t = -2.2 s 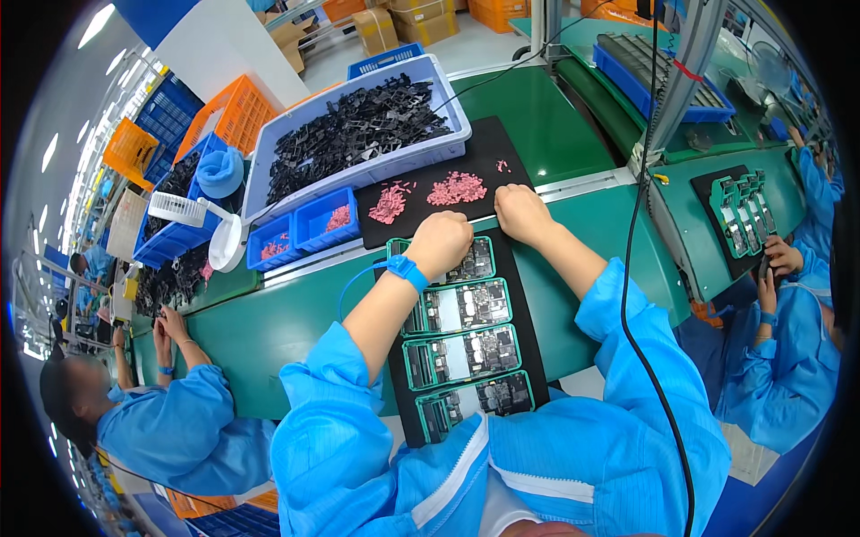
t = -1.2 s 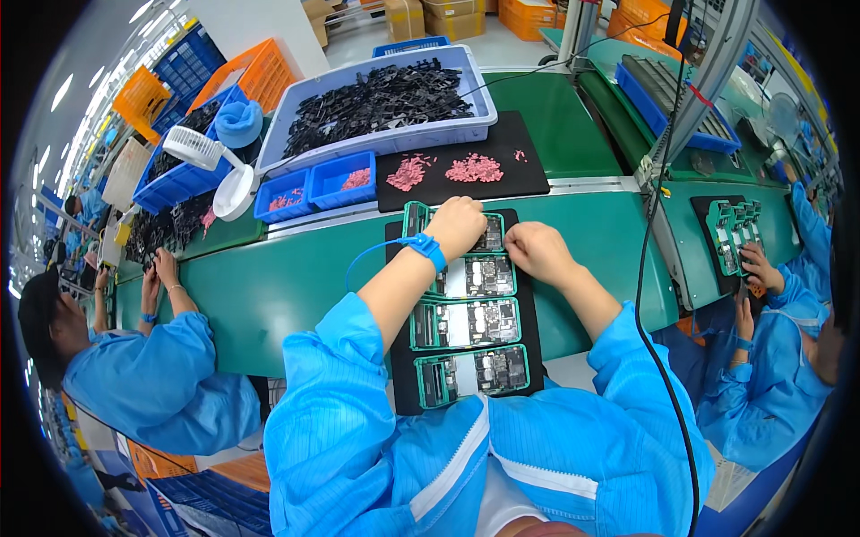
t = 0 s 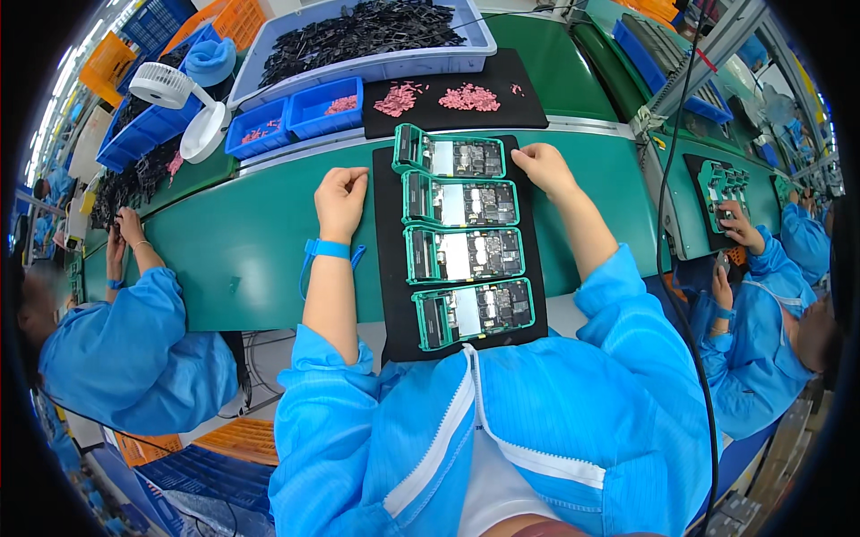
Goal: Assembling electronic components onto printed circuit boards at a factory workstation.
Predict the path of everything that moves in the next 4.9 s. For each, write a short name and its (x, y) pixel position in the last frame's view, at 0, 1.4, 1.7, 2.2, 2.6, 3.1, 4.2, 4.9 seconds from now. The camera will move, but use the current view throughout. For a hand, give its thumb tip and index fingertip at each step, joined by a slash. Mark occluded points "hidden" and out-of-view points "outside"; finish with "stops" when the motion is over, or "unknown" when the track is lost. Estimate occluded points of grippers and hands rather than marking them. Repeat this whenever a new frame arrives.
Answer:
black tray with four green phone frames: (460, 242) (652, 210) (682, 177) stops
left hand: (364, 175)/(365, 170) (384, 151)/(383, 149) (468, 136)/(451, 97) (479, 159)/(465, 114) (452, 152)/(450, 131) (430, 122)/(429, 121) (431, 121)/(429, 120) (434, 180)/(429, 182)
right hand: (514, 155)/(521, 157) (698, 238)/(710, 247) (596, 209)/(606, 187) (490, 120)/(487, 108) (474, 127)/(460, 114) (479, 121)/(472, 116) (467, 123)/(465, 117) (470, 122)/(473, 117)

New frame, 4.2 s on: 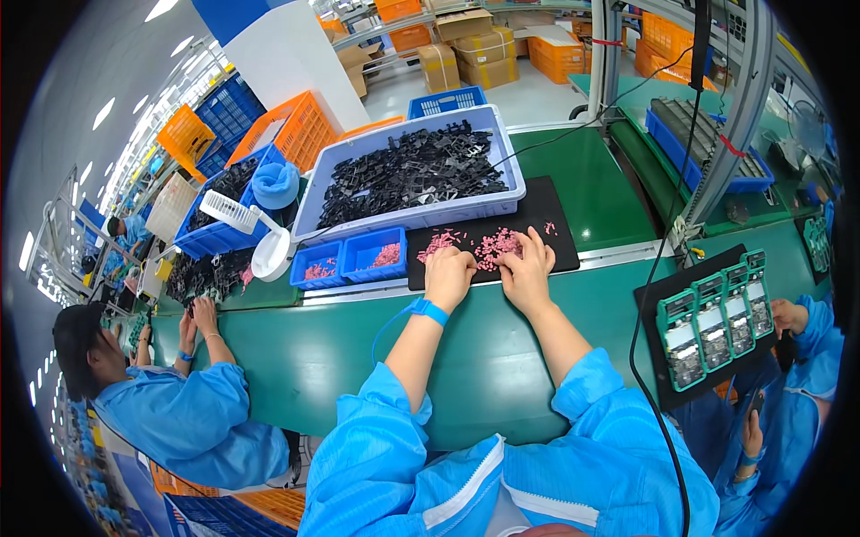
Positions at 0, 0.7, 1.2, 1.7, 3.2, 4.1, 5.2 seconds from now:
left hand: (472, 268)/(470, 267) (475, 325)/(471, 326) (496, 342)/(497, 343) (502, 336)/(499, 338) unknown
right hand: (505, 268)/(502, 263) (511, 264)/(513, 259) (529, 243)/(534, 241) (531, 244)/(533, 242) (517, 288)/(520, 287) (517, 303)/(519, 303) (521, 303)/(523, 302)

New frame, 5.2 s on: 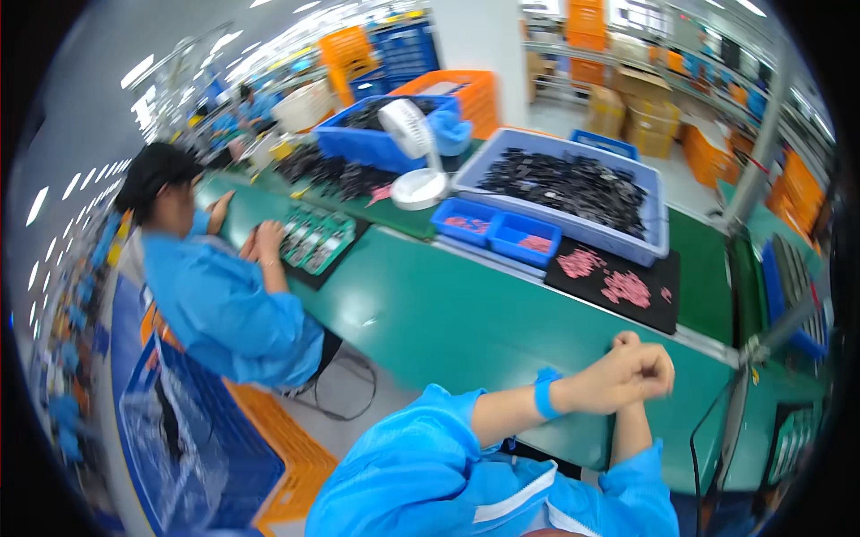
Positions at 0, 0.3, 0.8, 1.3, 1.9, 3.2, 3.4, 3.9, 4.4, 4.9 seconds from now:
left hand: (659, 387)/(651, 388) (616, 342)/(609, 340) (607, 339)/(604, 338) (606, 338)/(603, 337) (613, 337)/(609, 340) (594, 335)/(593, 337) (588, 335)/(587, 336) (589, 336)/(588, 337) stops
right hand: (619, 344)/(620, 344) (630, 340)/(624, 342) (629, 340)/(624, 343) (628, 340)/(624, 343) (632, 335)/(628, 335) (604, 334)/(607, 336) (600, 333)/(603, 335) (597, 334)/(600, 335) (599, 336)/(602, 336) (600, 343)/(603, 341)

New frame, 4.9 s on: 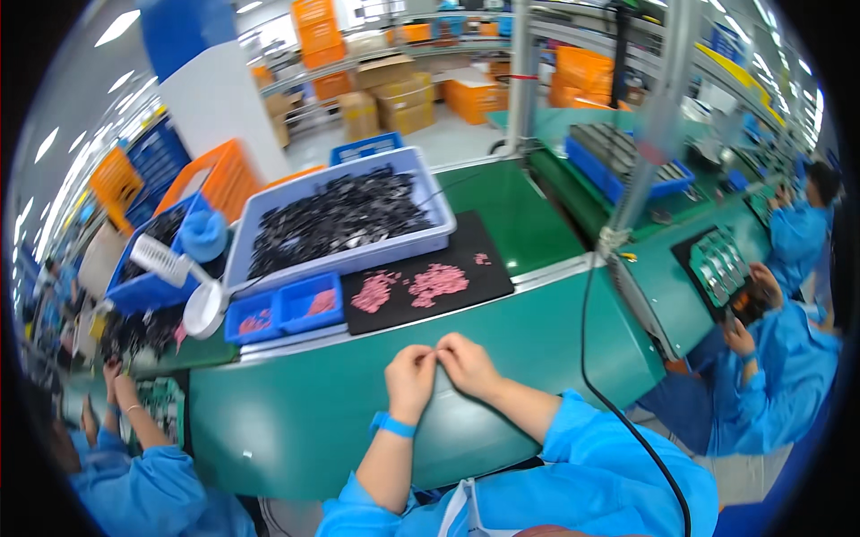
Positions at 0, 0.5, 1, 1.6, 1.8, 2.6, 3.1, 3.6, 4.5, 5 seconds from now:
black tray with four green phone frames: (160, 411) (160, 411) (160, 411) (160, 411) (160, 411) (160, 411) (160, 411) (160, 411) (160, 411) (234, 413)
left hand: (430, 354)/(428, 353) (435, 354)/(432, 354) (436, 352)/(433, 350) (443, 347)/(440, 347) (443, 346)/(441, 346) (444, 347)/(441, 348) (443, 347)/(442, 348) (441, 346)/(439, 347) (217, 457)/(217, 458) (217, 454)/(217, 455)
right hand: (439, 353)/(440, 349) (442, 353)/(444, 348) (444, 351)/(446, 347) (454, 340)/(457, 343) (454, 338)/(458, 342) (457, 339)/(459, 342) (456, 339)/(458, 342) (456, 329)/(458, 333) (318, 425)/(318, 427) (274, 443)/(280, 443)

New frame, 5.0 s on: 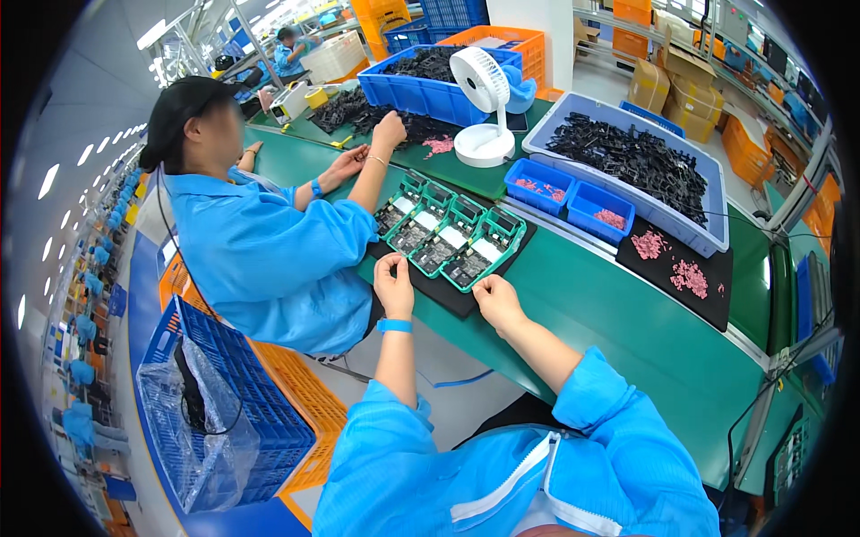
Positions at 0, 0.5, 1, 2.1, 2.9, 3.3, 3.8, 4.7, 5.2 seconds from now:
black tray with four green phone frames: (445, 239) (494, 286) (588, 367) (631, 373) stops
left hand: (402, 259)/(400, 259) (414, 272)/(412, 272) (498, 407)/(498, 407) (599, 385)/(606, 383) (658, 344)/(655, 342) (655, 352)/(653, 352) (648, 320)/(648, 316) (650, 242)/(648, 242) (667, 297)/(664, 295)
right hand: (474, 287)/(476, 291) (545, 343)/(546, 344) (675, 372)/(675, 374) (672, 317)/(672, 311) (681, 330)/(680, 316) (680, 330)/(679, 317) (670, 289)/(670, 286) (664, 251)/(663, 248) (692, 320)/(692, 321)

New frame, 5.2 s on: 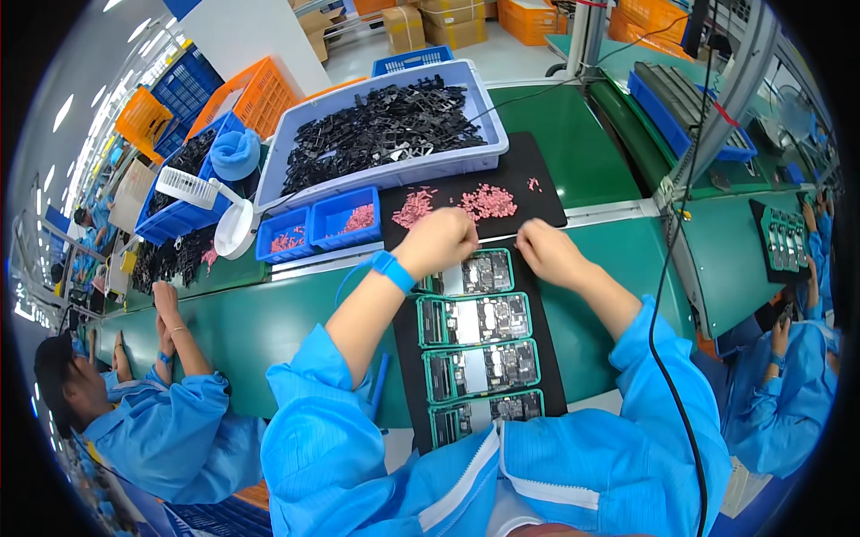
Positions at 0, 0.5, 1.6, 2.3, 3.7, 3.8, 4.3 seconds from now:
black tray with four green phone frames: (477, 349) (477, 349) (477, 349) (477, 349) (479, 338) (481, 339) (625, 295)
left hand: (469, 245)/(466, 244) (479, 271)/(476, 270) (480, 282)/(484, 276) (491, 280)/(480, 272) (352, 279)/(352, 275) (354, 278)/(353, 274) (346, 284)/(346, 279)
right hand: (519, 241)/(522, 241) (534, 284)/(532, 279) (512, 319)/(515, 317) (519, 315)/(511, 313) (521, 241)/(523, 255) (535, 243)/(533, 254) (711, 302)/(705, 299)

